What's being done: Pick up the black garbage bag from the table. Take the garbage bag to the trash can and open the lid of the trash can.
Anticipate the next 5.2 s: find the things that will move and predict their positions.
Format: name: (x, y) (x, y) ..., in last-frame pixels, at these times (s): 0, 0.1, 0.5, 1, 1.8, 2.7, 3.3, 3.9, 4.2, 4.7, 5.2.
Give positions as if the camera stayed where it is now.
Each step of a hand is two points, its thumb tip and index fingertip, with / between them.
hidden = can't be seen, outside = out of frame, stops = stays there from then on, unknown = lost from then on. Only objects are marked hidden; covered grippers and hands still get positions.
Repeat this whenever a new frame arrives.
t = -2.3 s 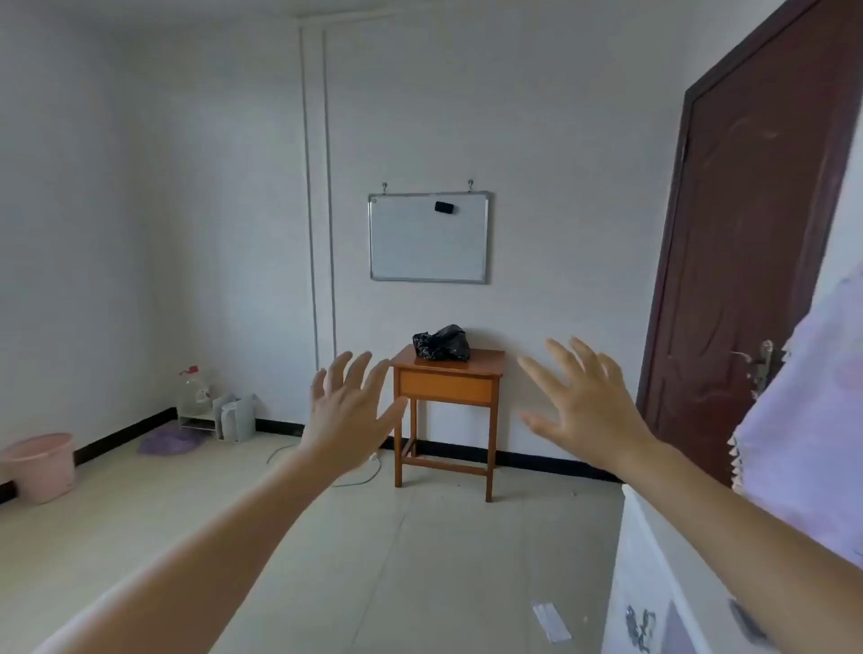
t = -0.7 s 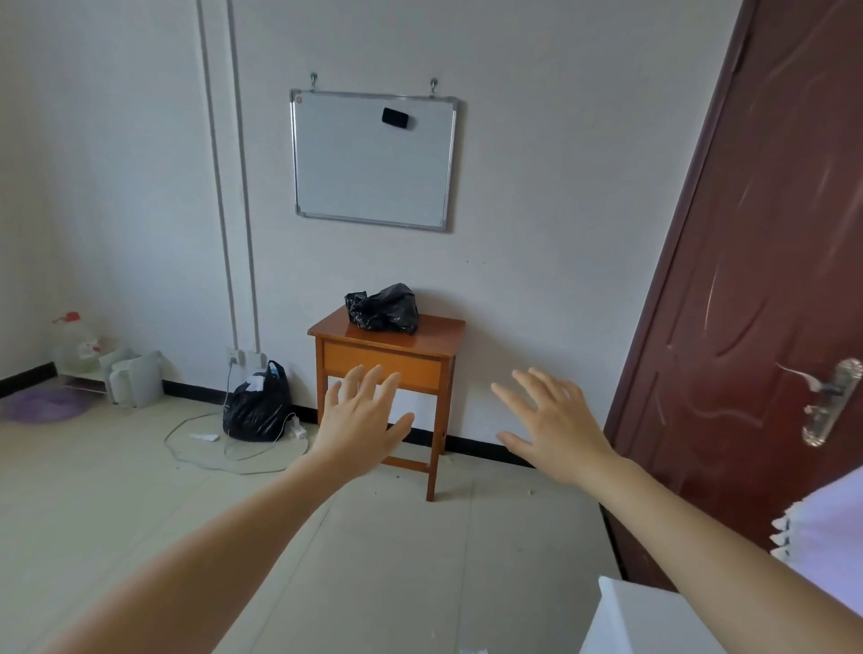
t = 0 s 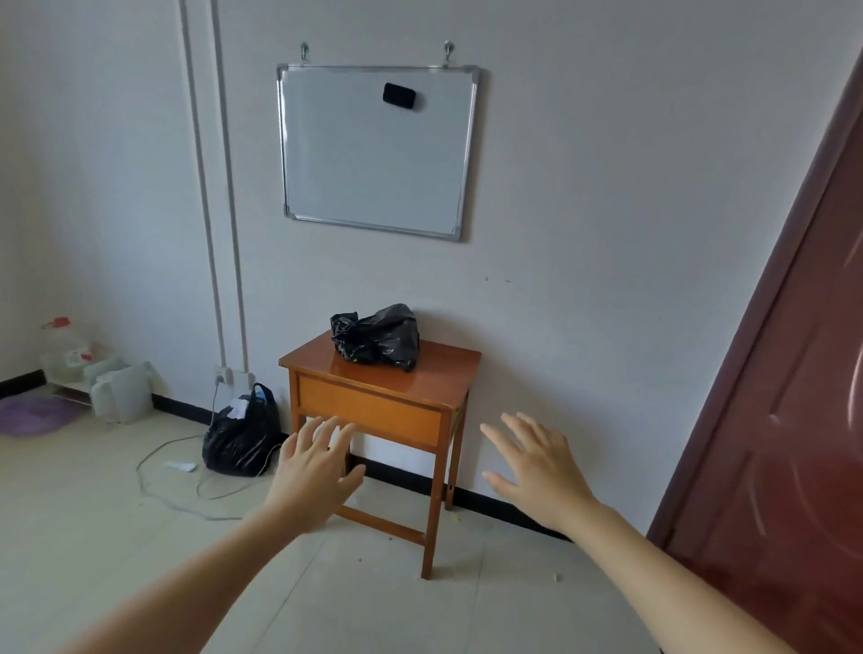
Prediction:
black garbage bag: (376, 337) (376, 337) (376, 337) (376, 337) (382, 338) (371, 351) (370, 355) (322, 418) (293, 441) (148, 487) outside
left hand: (368, 457)/(355, 416) (369, 427)/(357, 393) (424, 376)/(414, 353) (449, 359)/(435, 344) (379, 336)/(370, 310) (371, 362)/(363, 356) (361, 381)/(368, 381) (354, 409)/(335, 356) (274, 430)/(246, 407) (104, 515)/(89, 499) outside
right hand: (487, 468)/(481, 416) (485, 430)/(479, 389) (504, 393)/(510, 393) (506, 353)/(495, 348) (388, 333)/(383, 312) (405, 338)/(399, 340) (397, 325)/(398, 328) (346, 359)/(342, 365) (298, 367)/(296, 372) (156, 389)/(157, 394) (62, 388)/(64, 393)

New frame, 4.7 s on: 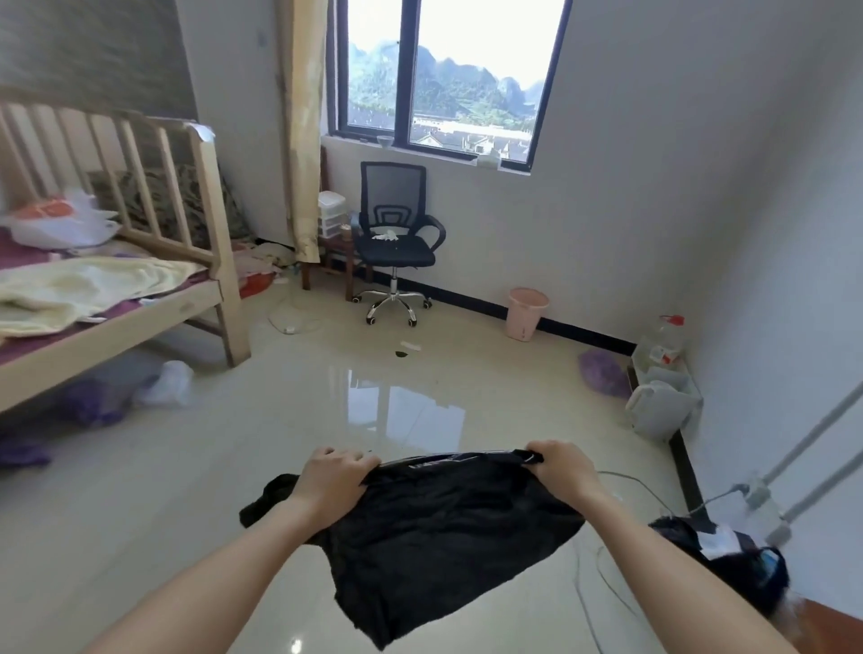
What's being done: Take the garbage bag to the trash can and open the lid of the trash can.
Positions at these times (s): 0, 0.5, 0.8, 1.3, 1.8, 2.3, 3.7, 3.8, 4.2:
black garbage bag: (425, 533) (401, 381) (444, 341) (443, 303) (494, 270) (536, 244) (537, 231) (533, 233) (519, 255)
left hand: (355, 516)/(365, 491) (361, 374)/(372, 365) (405, 336)/(417, 325) (410, 309)/(420, 299) (466, 280)/(475, 272) (508, 251)/(516, 243) (513, 251)/(517, 245) (510, 252)/(515, 247) (498, 275)/(503, 271)
right hand: (526, 458)/(526, 463) (498, 379)/(499, 384) (529, 342)/(528, 347) (508, 311)/(508, 313) (549, 290)/(549, 291) (577, 259)/(577, 260) (565, 252)/(562, 252) (560, 256)/(557, 255) (543, 282)/(541, 278)

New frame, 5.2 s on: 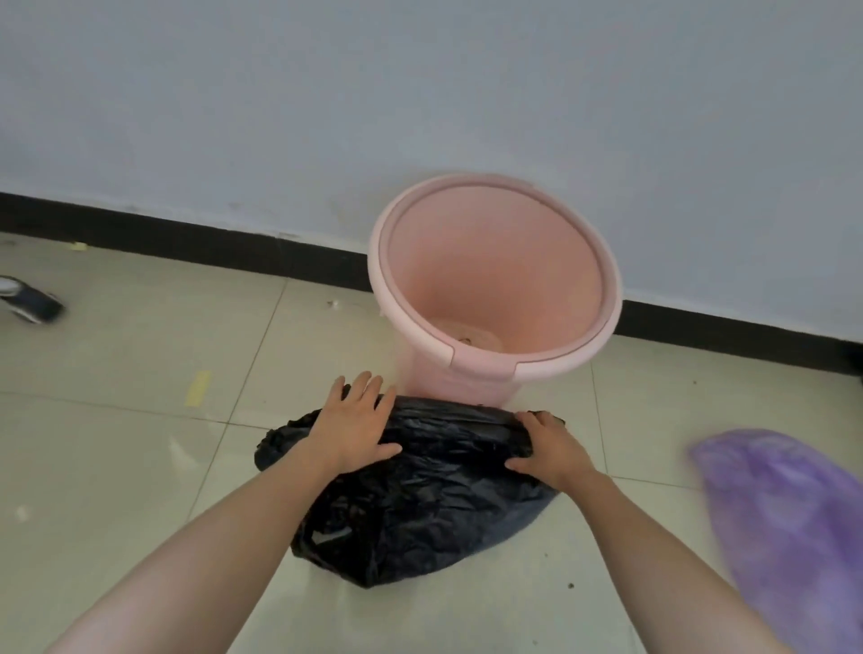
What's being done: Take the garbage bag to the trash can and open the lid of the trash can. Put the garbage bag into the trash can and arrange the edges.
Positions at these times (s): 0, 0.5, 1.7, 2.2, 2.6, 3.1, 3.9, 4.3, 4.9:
black garbage bag: (411, 485) (422, 535) (422, 535) (422, 535) (422, 535) (422, 535) (407, 555) (418, 618) (728, 612)
pink trash can ring lid: (494, 272) (494, 272) (496, 252) (491, 192) (522, 107) (523, 80) stops
left hand: (399, 436)/(390, 375) (383, 384)/(375, 312) (385, 412)/(385, 320) (340, 500)/(377, 428) (357, 389)/(399, 318) (350, 402)/(390, 319) (411, 488)/(396, 421) (409, 537)/(408, 491) (659, 465)/(659, 411)
right hand: (505, 460)/(517, 414) (493, 364)/(496, 322) (508, 302)/(491, 265) (520, 194)/(506, 125) outside (554, 19)/outside (486, 513)/(496, 442) (511, 536)/(504, 522) outside/(841, 374)

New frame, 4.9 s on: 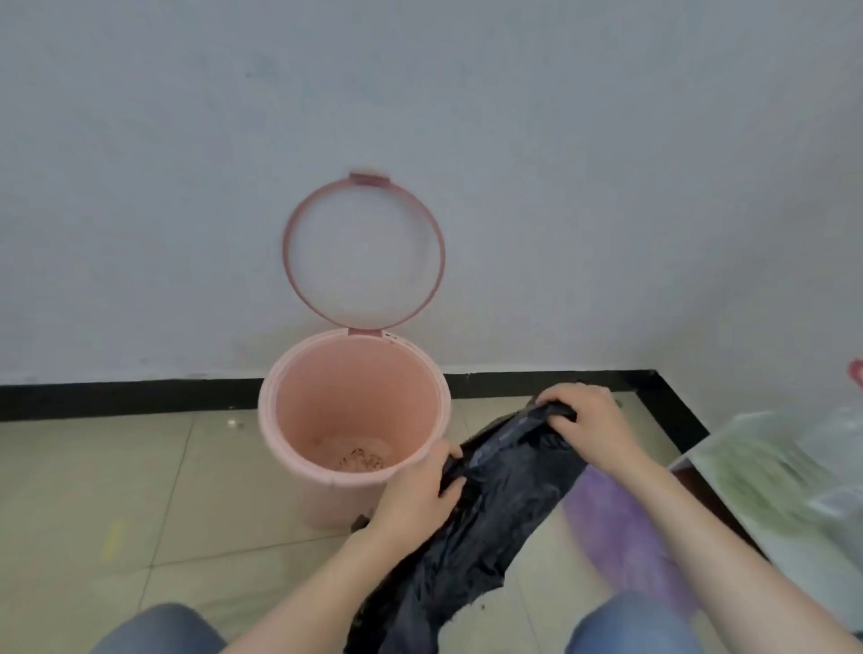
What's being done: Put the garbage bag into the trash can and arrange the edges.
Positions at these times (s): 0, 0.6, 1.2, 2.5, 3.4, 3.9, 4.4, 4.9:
black garbage bag: (479, 519) (314, 503) (358, 499) (390, 429) (369, 385) (377, 406) (360, 383) (351, 390)
left hand: (466, 472)/(464, 444) (219, 459)/(232, 433) (331, 468)/(308, 427) (306, 338)/(260, 350) (319, 336)/(281, 324) (344, 386)/(329, 404) (343, 388)/(312, 392) (312, 405)/(307, 346)
right hand: (548, 412)/(534, 405) (325, 440)/(318, 393) (417, 451)/(411, 420) (397, 475)/(413, 471) (392, 431)/(375, 423) (396, 390)/(384, 383) (381, 400)/(377, 404) (387, 420)/(364, 397)

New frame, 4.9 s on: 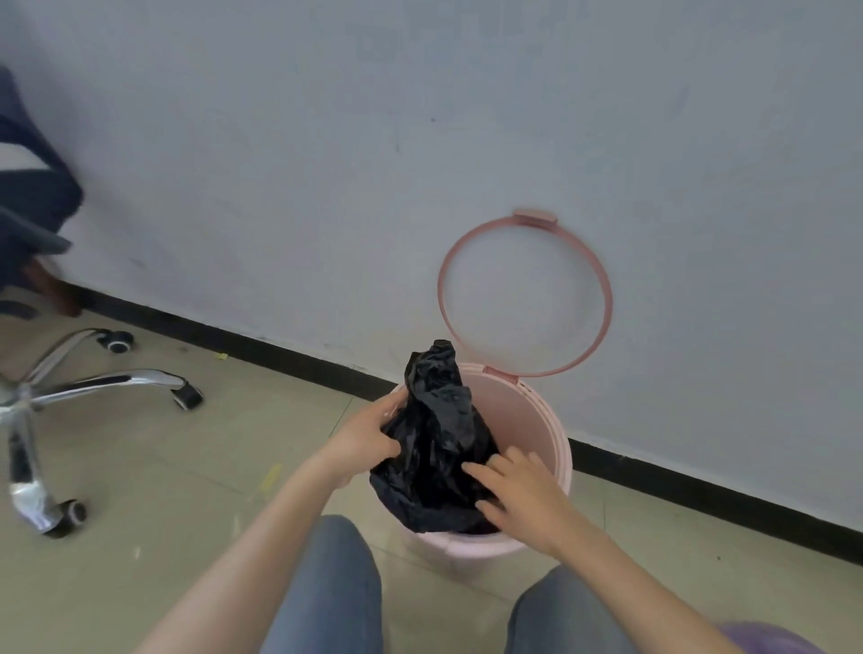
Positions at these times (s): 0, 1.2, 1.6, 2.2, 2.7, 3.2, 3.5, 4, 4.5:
black garbage bag: (434, 445) (464, 447) (475, 435) (485, 474) (460, 466) (455, 472) (467, 499) (471, 522) (468, 501)
left hand: (399, 443)/(417, 381) (387, 473)/(396, 474) (350, 491)/(349, 507) (452, 541)/(446, 520) (451, 571)/(454, 533) (426, 453)/(391, 397) (414, 471)/(373, 425) (408, 434)/(395, 410) (416, 381)/(415, 403)
right hand: (474, 486)/(461, 450) (569, 450)/(582, 415) (579, 503)/(574, 501) (590, 549)/(579, 552) (538, 481)/(586, 453) (520, 480)/(560, 433) (533, 512)/(574, 455) (565, 455)/(563, 436) (559, 437)/(552, 440)

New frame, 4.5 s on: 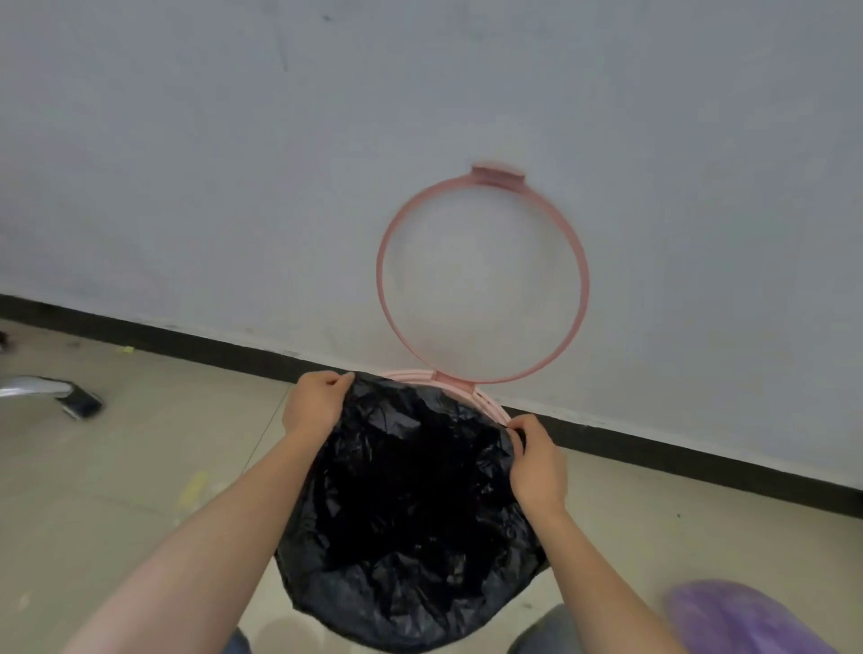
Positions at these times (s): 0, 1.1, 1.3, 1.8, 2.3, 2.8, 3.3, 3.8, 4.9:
black garbage bag: (415, 510) (426, 513) (424, 511) (414, 518) (410, 477) (417, 474) (425, 480) (425, 486) (429, 488)
left hand: (349, 372)/(347, 399) (413, 407)/(400, 372) (422, 402)/(392, 371) (347, 481)/(295, 433) (277, 464)/(263, 459) (313, 499)/(284, 466) (323, 506)/(291, 461) stops
right hand: (517, 425)/(509, 427) (480, 423)/(489, 394) (466, 443)/(471, 393) (506, 541)/(513, 483) (515, 467)/(549, 441) (338, 544)/(347, 535) (459, 536)/(481, 520) (441, 458)/(429, 432) (501, 342)/(501, 321)

